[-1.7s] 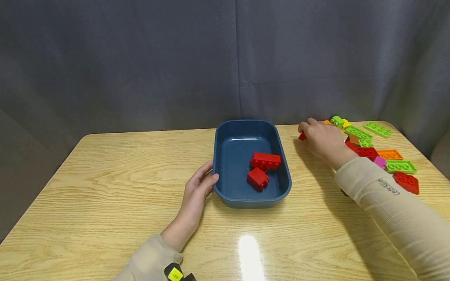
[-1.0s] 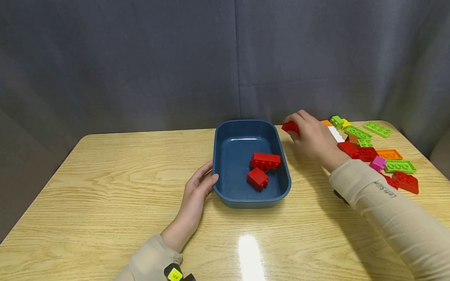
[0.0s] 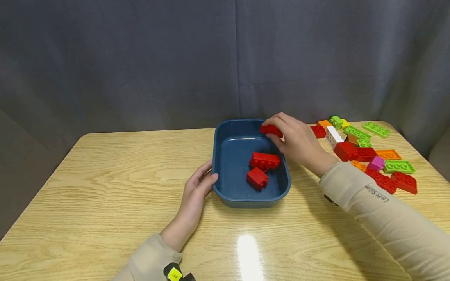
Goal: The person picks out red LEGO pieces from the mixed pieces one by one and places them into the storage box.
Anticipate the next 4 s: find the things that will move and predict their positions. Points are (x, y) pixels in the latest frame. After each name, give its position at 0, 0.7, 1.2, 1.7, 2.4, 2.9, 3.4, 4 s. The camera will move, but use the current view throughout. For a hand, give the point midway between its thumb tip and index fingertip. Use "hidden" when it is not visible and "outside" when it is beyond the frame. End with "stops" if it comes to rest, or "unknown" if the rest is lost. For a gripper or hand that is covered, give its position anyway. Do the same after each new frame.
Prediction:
red curved LEGO brick: (271, 130) (267, 137) (260, 149) stops
right hand: (264, 133) (260, 140) (261, 139) (261, 138) (282, 129) (297, 132) (304, 132) unknown

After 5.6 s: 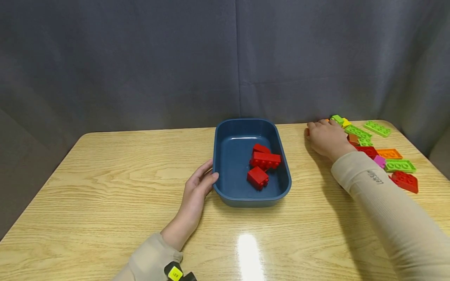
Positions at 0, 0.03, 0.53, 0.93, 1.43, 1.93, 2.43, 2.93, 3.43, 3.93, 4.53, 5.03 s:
small square red LEGO brick: hidden hidden (304, 133) (303, 133) (301, 127) (299, 129) (290, 133) (283, 145) (274, 164) (274, 170) (271, 184) (271, 184)
right hand: (306, 133) (306, 133) (302, 133) (301, 134) (299, 127) (293, 126) (283, 132) (276, 146) (267, 165) (268, 169) (271, 164) (287, 153)

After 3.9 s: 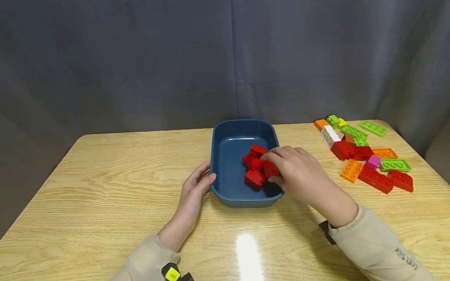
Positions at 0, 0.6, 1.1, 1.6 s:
small square red LEGO brick: (271, 169) (268, 184) stops
right hand: (265, 169) (268, 164) (284, 153) (312, 144)

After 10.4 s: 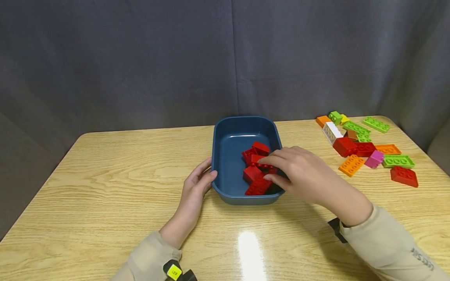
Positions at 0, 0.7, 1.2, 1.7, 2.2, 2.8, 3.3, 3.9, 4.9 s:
red sloped LEGO brick: (345, 147) (345, 147) (345, 147) (345, 147) (345, 147) (343, 144) (342, 147) (342, 149) (338, 154)
right hand: (261, 171) (280, 155) (295, 148) (312, 146) (329, 147) (335, 147) (332, 150) (330, 151) (329, 155)

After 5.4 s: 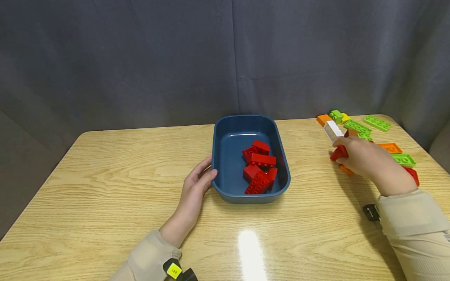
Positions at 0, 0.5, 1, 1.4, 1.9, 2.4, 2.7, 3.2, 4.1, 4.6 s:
red sloped LEGO brick: (339, 153) (337, 152) (334, 150) (329, 147) (319, 144) (302, 141) (294, 143) (283, 147) (271, 161) (269, 163)
right hand: (330, 154) (328, 153) (324, 151) (320, 149) (311, 146) (294, 144) (288, 145) (278, 150) (267, 160) (265, 162)

